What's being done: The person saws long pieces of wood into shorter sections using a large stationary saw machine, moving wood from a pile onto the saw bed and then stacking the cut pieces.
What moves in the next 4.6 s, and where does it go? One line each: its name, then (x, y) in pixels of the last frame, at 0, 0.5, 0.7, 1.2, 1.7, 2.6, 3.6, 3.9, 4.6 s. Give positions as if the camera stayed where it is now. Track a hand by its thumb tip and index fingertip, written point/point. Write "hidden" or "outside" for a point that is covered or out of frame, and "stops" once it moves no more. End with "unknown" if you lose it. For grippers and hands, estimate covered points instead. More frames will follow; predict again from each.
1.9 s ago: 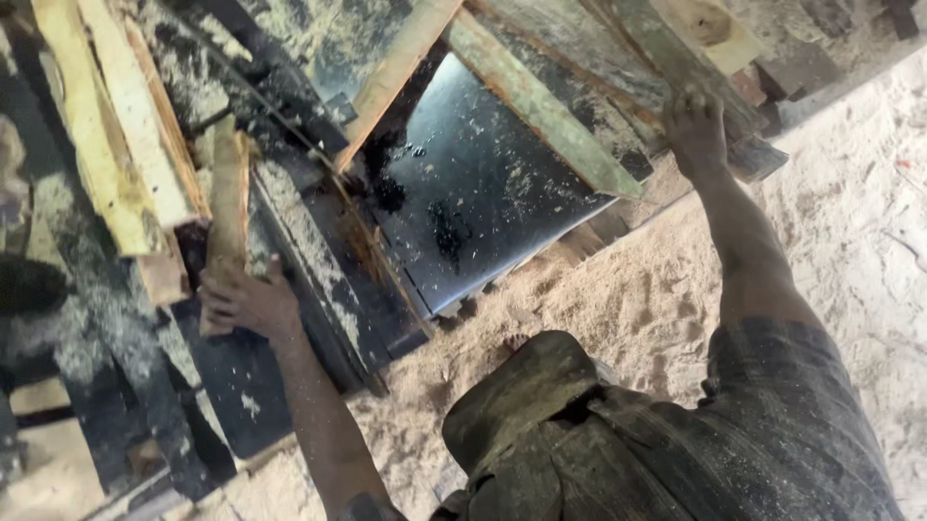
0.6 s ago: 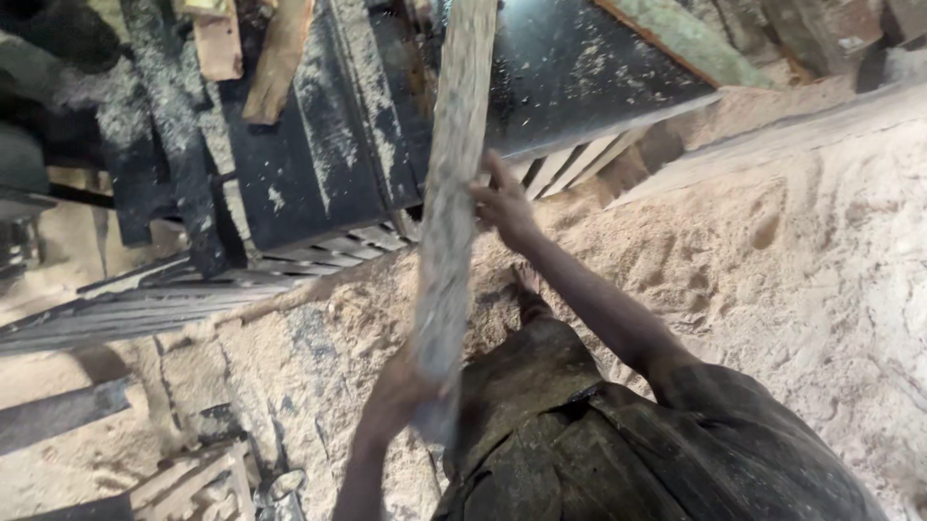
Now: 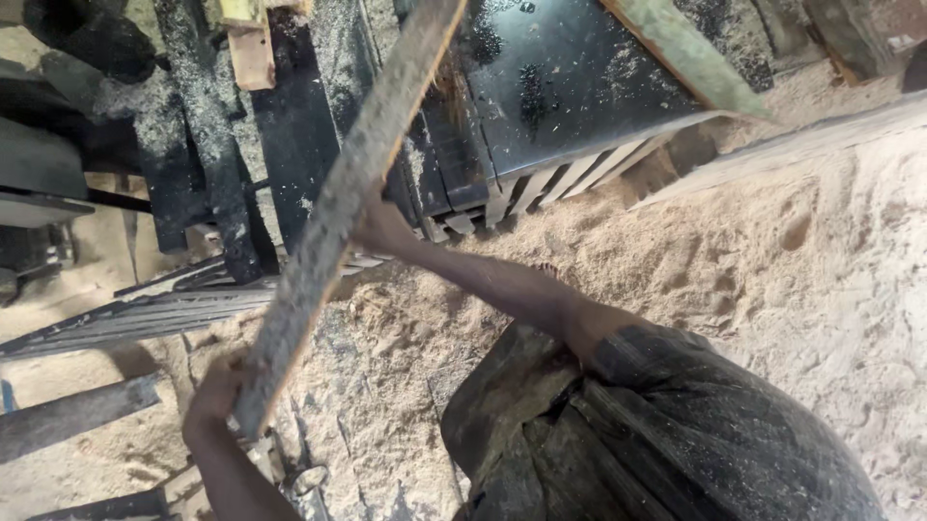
wide grey bark slab: (355, 188) (367, 83) (363, 23) (381, 9) (381, 9) hidden hidden hidden hidden
narrow bark-edged plank: hidden (833, 73) (802, 35) (672, 75) (605, 186) (415, 180) (404, 163) (483, 207) (405, 177)
left hand: (266, 372)/(273, 359) (330, 252)/(336, 249) (313, 199)/(309, 199) (512, 241)/(509, 214) (547, 305)/(559, 292) (342, 374)/(314, 313) (374, 315)/(345, 275) (493, 421)/(464, 378) (473, 349)/(432, 307)
right hand: (345, 228)/(372, 182) (705, 109)/(740, 81) (795, 147)/(836, 87) (644, 209)/(657, 165) (574, 334)/(588, 276) (414, 177)/(447, 143) (376, 233)/(407, 192) (452, 308)/(498, 257) (402, 269)/(438, 212)

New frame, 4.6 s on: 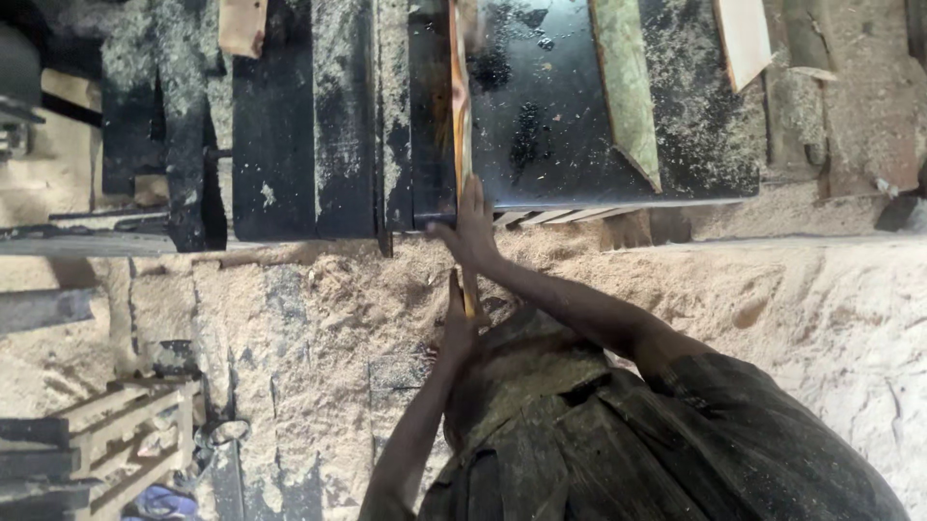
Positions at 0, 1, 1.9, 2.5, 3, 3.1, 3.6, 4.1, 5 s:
narrow bark-edged plank: (462, 130) (466, 46) hidden hidden hidden hidden hidden hidden hidden
pointed greenish bark plank: (623, 80) (623, 80) (533, 160) (484, 140) (475, 59) (483, 64) (493, 18) (463, 58) hidden
orange-brown plank: hidden hidden hidden (748, 40) (748, 40) (748, 40) (748, 40) (712, 103) (465, 261)
left hand: (486, 317)/(450, 270) (468, 154)/(470, 132) (548, 331)/(543, 301) (495, 330)/(485, 301) (484, 203)/(448, 181) (486, 218)/(453, 194) (487, 140)/(460, 96) (526, 231)/(473, 190) (505, 458)/(478, 426)
right hand: (430, 226)/(476, 175) (473, 143)/(477, 109) (515, 297)/(551, 236) (458, 277)/(493, 214) (444, 153)/(481, 119) (462, 183)/(483, 151) (473, 112)/(488, 75) (631, 138)/(695, 99) (445, 329)/(475, 264)

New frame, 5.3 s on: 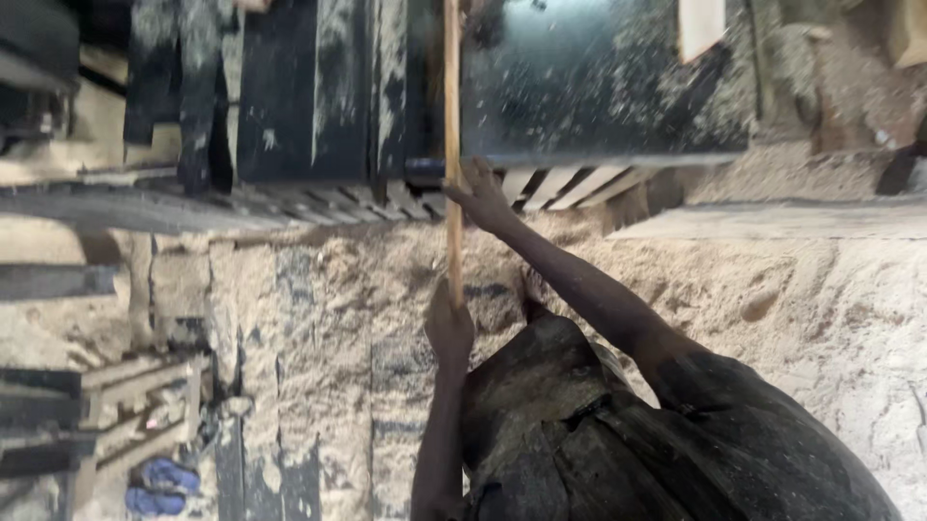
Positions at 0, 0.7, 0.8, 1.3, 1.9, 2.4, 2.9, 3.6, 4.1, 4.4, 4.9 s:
orange-brown plank: (452, 145) (451, 39) (439, 57) hidden hidden hidden hidden hidden hidden hidden hidden
whitish plank: (701, 29) (669, 29) (624, 64) (497, 205) (470, 46) (482, 48) (492, 22) hidden hidden hidden hidden
tapered brown plank: hidden hidden hidden hidden hidden (784, 75) outside (601, 160) (462, 137) (454, 106) (488, 67)
left hand: (457, 302)/(439, 277) (472, 112)/(429, 80) (496, 156)/(468, 132) (490, 312)/(512, 310) (480, 173)/(435, 144) (449, 156)/(441, 140) (468, 104)/(443, 97) (522, 386)/(514, 346) (470, 362)/(466, 338) (457, 322)/(436, 292) (468, 210)/(419, 190)
right hand: (447, 186)/(469, 152) (623, 107)/(674, 72) (578, 156)/(628, 118) (483, 264)/(514, 216) (440, 90)/(484, 55) (448, 174)/(455, 141) (760, 49)/(808, 15) (533, 287)/(574, 240) (429, 225)/(466, 183) (425, 187)/(464, 151) (518, 104)/(552, 83)

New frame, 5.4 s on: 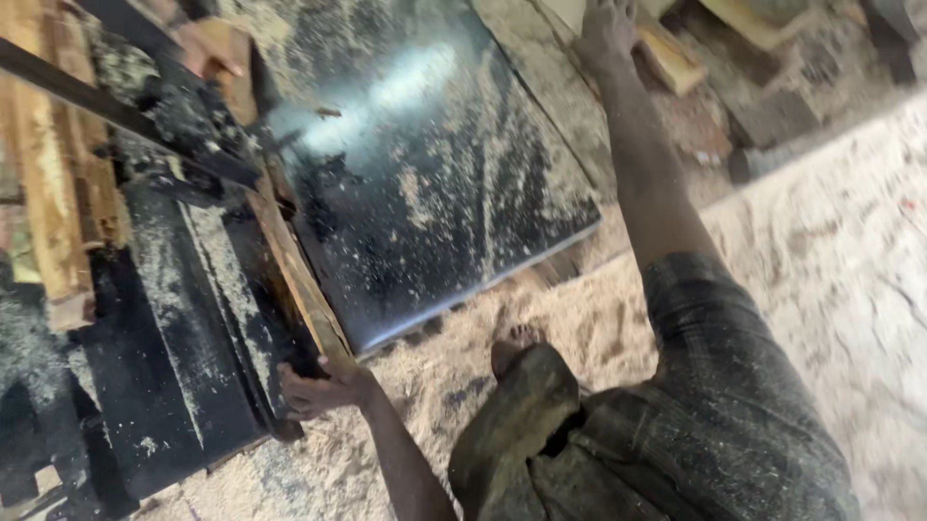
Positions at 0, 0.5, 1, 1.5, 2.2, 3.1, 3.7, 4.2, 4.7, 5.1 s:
tapered brown plank: (290, 253) (282, 201) hidden hidden hidden hidden hidden hidden hidden hidden
pale cream wood strip: hidden (504, 103) (399, 365) (326, 342) (291, 220) (255, 210) hidden hidden hidden hidden
long yellowish plank: (666, 55) (666, 55) hidden hidden hidden (466, 191) (429, 407) (348, 447) (324, 375) (317, 356)
left hand: (312, 363)/(281, 370) (410, 345)/(352, 348) outside/(480, 498) (451, 519)/(413, 498) (340, 316)/(310, 295) (439, 337)/(420, 313) outside outside (387, 469)/(356, 439) (390, 483)/(365, 471)

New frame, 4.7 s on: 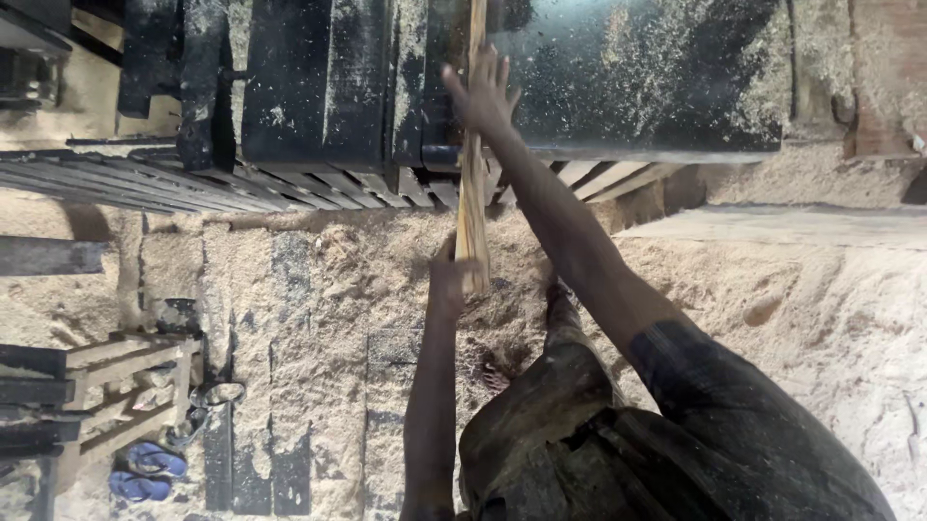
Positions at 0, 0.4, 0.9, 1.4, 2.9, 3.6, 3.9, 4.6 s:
long yellowish plank: (472, 159) (486, 136) (486, 39) (479, 28) hidden hidden hidden hidden
tan wood strip: hidden hidden hidden hidden (494, 42) outside (506, 13) hidden
long curved pale yellow plank: hidden hidden hidden outside hidden hidden outside (571, 278)
left hand: (478, 269)/(457, 234) (476, 280)/(463, 256) (486, 109)/(453, 79) (497, 264)/(468, 238) (489, 167)/(460, 124) (496, 82)/(423, 44) (502, 144)/(449, 108) (480, 464)/(487, 422)
right hand: (445, 70)/(488, 46) (480, 285)/(491, 240) (537, 50)/(545, 23) outside (459, 81)/(511, 54) unknown

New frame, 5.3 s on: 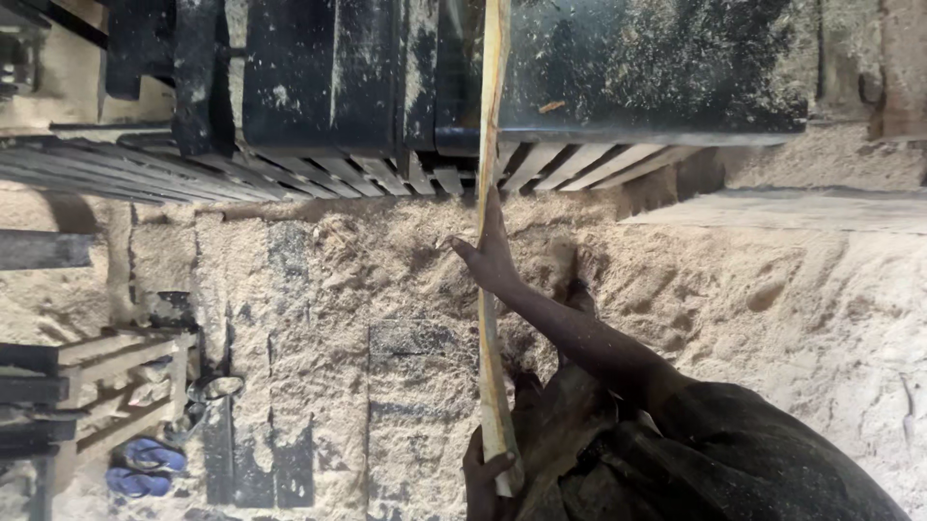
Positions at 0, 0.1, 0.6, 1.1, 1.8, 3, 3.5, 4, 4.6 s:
long curved pale yellow plank: (488, 232) (485, 217) (480, 169) (465, 63) (488, 5) hidden hidden hidden hidden
long rough bark slab: hidden hidden hidden outside outside (615, 296) (477, 289) (478, 224) (500, 158)
left hand: (508, 453)/(495, 416) (507, 438)/(496, 403) (475, 344)/(469, 317) (454, 166)/(427, 138) (490, 129)/(451, 102) (523, 484)/(503, 434) (505, 499)/(476, 438) (495, 435)/(457, 386) (478, 335)/(450, 299)
right hand: (450, 239)/(496, 182) (446, 221)/(494, 166) (449, 226)/(479, 159) (474, 233)/(466, 133) (854, 126)/outside (554, 334)/(606, 303) (443, 326)/(495, 268) (440, 266)/(490, 206) (492, 334)/(488, 235)

